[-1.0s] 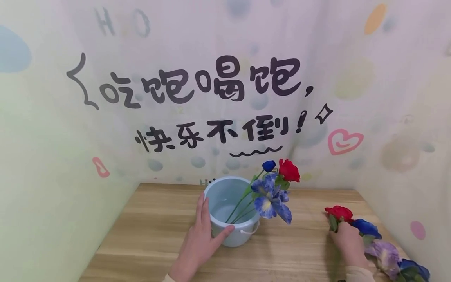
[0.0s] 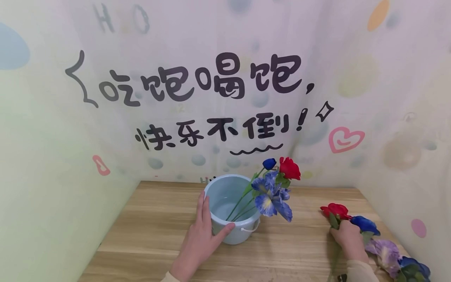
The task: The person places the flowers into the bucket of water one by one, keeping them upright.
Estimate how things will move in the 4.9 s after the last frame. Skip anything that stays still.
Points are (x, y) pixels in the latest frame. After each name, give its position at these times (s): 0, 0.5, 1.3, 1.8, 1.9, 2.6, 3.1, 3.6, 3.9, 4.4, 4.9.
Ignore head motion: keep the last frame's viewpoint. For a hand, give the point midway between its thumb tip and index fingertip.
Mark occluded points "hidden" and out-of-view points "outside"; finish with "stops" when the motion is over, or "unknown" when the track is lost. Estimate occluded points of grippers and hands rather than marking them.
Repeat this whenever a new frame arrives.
large red rose: (337, 211) (334, 210) (341, 185) (354, 148) (359, 142) (398, 113) (400, 112) (344, 128) (324, 137) (291, 167) (279, 193)

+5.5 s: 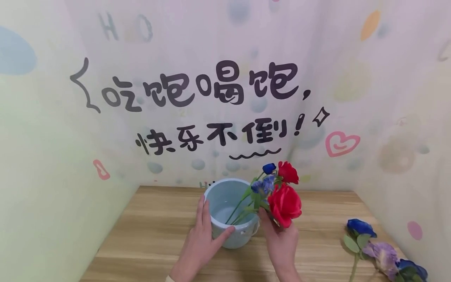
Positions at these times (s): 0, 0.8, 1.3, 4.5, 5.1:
large red rose: (284, 204) (299, 195) (299, 192) stops
right hand: (264, 205) (274, 200) (275, 199) unknown

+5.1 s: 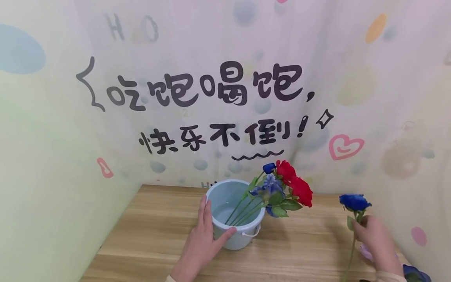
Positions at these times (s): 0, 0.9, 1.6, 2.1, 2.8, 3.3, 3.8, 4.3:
bright blue rose: hidden (368, 143) (378, 130) (321, 148) (274, 176) (262, 194) (264, 198) (279, 196)

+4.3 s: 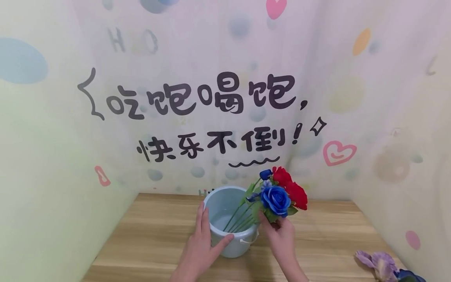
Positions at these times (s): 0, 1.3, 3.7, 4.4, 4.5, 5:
light purple iris: (379, 264) (379, 264) hidden hidden (373, 225) (392, 175)

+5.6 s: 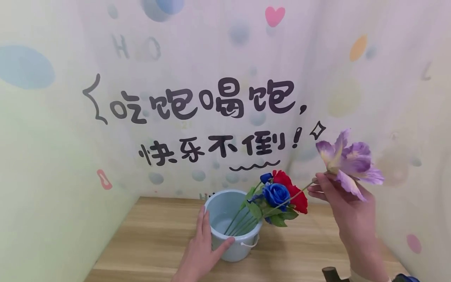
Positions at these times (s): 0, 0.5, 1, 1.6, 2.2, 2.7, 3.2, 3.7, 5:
light purple iris: (347, 162) (295, 174) (268, 200) (254, 211) (252, 216) (266, 214) stops
right hand: (319, 178) (280, 184) (253, 208) (243, 221) (242, 224) (248, 228) (252, 229) (268, 235) unknown

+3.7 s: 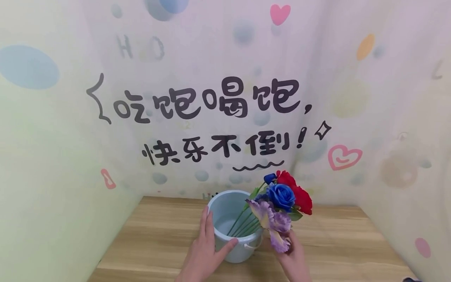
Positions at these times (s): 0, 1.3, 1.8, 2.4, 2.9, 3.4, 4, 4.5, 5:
dark blue rose with teal base: (410, 280) hidden hidden (399, 211) (379, 174) (360, 159) (332, 162) (287, 178) (255, 202)

